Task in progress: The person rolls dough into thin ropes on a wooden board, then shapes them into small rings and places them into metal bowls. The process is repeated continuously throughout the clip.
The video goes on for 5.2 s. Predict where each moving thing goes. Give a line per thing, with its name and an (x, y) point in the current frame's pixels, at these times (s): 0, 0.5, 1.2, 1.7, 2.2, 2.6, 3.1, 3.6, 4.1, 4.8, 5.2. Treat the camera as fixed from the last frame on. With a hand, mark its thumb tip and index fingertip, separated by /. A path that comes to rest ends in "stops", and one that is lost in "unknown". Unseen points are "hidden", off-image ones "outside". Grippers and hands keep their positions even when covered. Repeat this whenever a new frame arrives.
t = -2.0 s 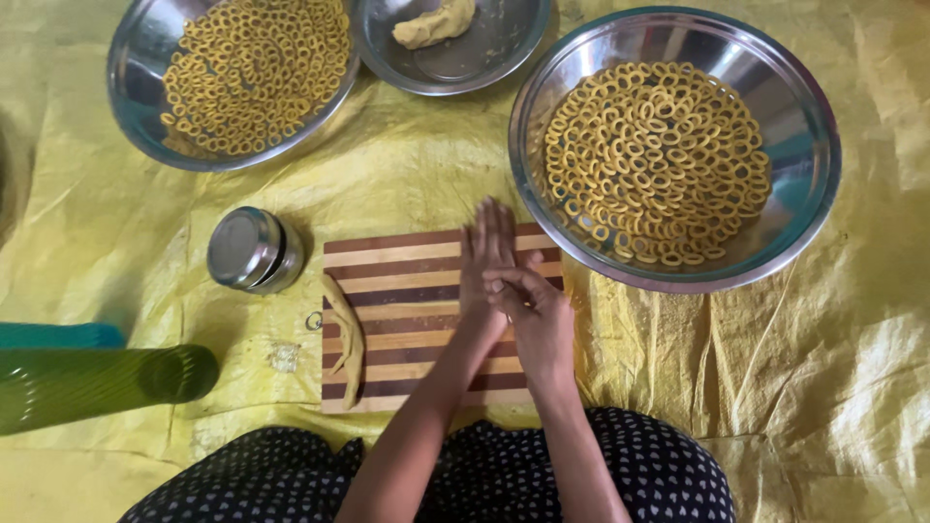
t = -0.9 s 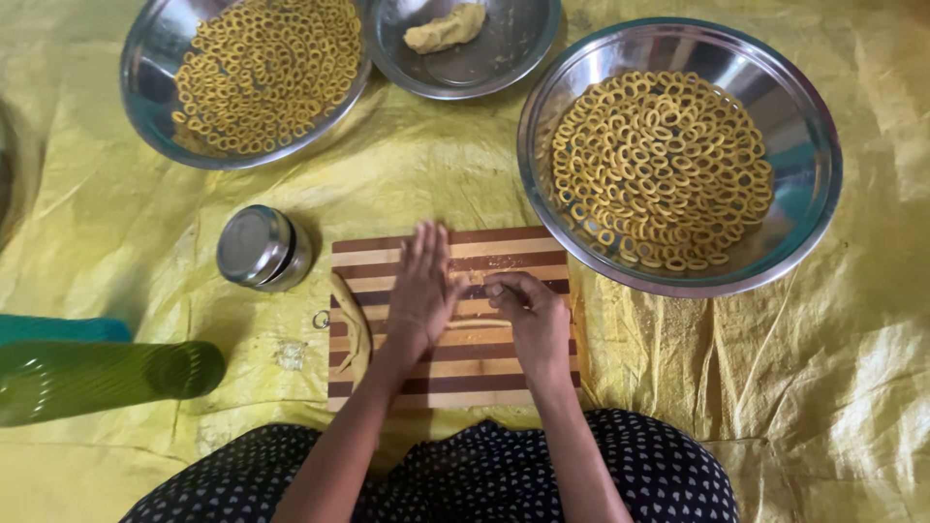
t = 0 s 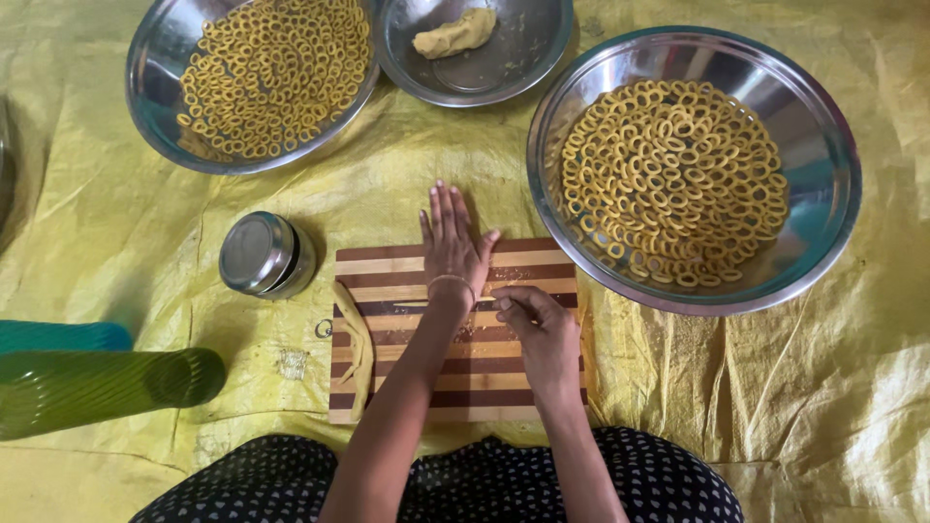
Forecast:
thin dough rope: (481, 301) (489, 391) (493, 374) (495, 363) (493, 371) (492, 378) (470, 311) (467, 390) (469, 393) (496, 370) (492, 372)
left hand: (501, 225)/(452, 185) (532, 415)/(497, 351) (515, 279)/(497, 233) (503, 358)/(466, 306) (503, 261)/(466, 214) (496, 377)/(456, 327) (476, 236)/(439, 194) (381, 356)/(363, 311) (395, 313)/(412, 304) (449, 362)/(456, 356) (435, 348)/(439, 344)
right hand: (505, 307)/(499, 292) (504, 311)/(498, 300) (509, 308)/(500, 294) (507, 310)/(502, 297) (506, 307)/(501, 295) (508, 314)/(504, 302) (504, 306)/(499, 293) (468, 353)/(453, 343) (442, 387)/(439, 385) (474, 338)/(470, 325) (475, 348)/(468, 329)

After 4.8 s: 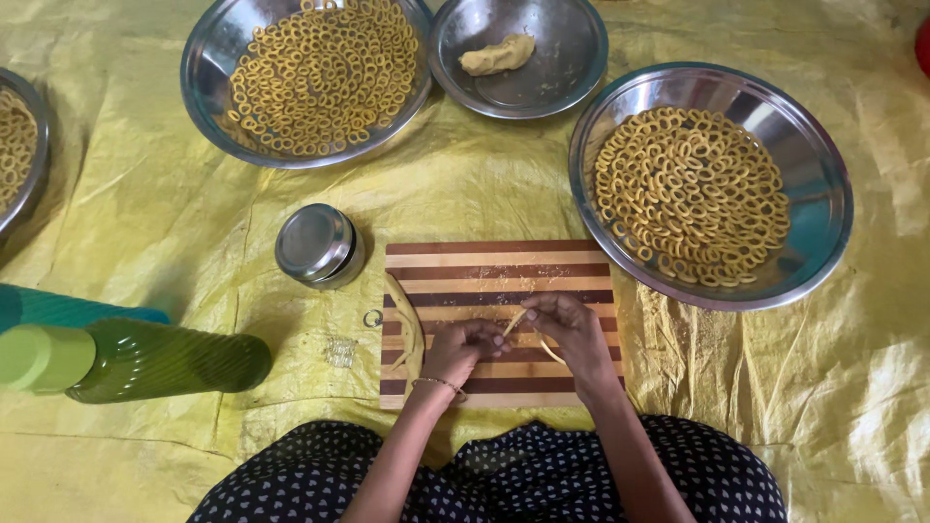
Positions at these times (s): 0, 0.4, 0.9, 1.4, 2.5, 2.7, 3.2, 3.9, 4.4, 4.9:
thin dough rope: (546, 347) (544, 349) (552, 353) (553, 354) (590, 359) (587, 359) stops
small dough ring: hidden hidden (497, 317) (505, 319) (515, 329) (504, 324) (490, 316) stops
left hand: (497, 343)/(504, 338) (491, 327)/(493, 324) (491, 327)/(496, 319) (489, 324)/(503, 317) (508, 321)/(517, 317) (501, 323)/(506, 323) (488, 313)/(494, 317) (473, 301)/(495, 302) (493, 314)/(497, 308) (489, 307)/(497, 299)
right hand: (530, 317)/(525, 306) (526, 328)/(518, 311) (513, 330)/(514, 300) (518, 330)/(516, 301) (524, 324)/(516, 303) (514, 328)/(510, 304) (504, 337)/(502, 310) (500, 336)/(500, 313) stops

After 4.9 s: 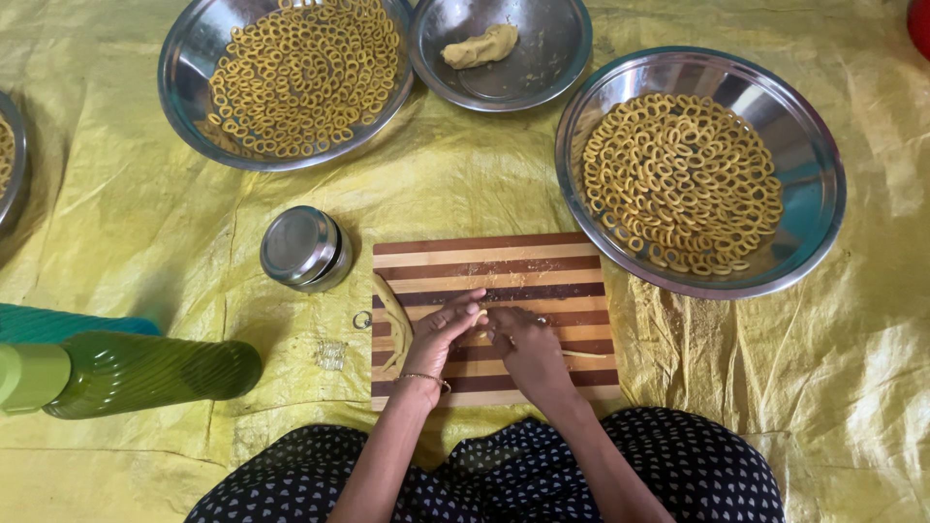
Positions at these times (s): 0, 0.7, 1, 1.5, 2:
left hand: (477, 306)/(485, 298) (484, 329)/(491, 324) (477, 329)/(483, 318) (458, 310)/(462, 306) (459, 308)/(461, 301)
right hand: (493, 335)/(486, 315) (495, 329)/(482, 305) (492, 326)/(483, 309) (616, 270)/(620, 257) (658, 253)/(653, 239)

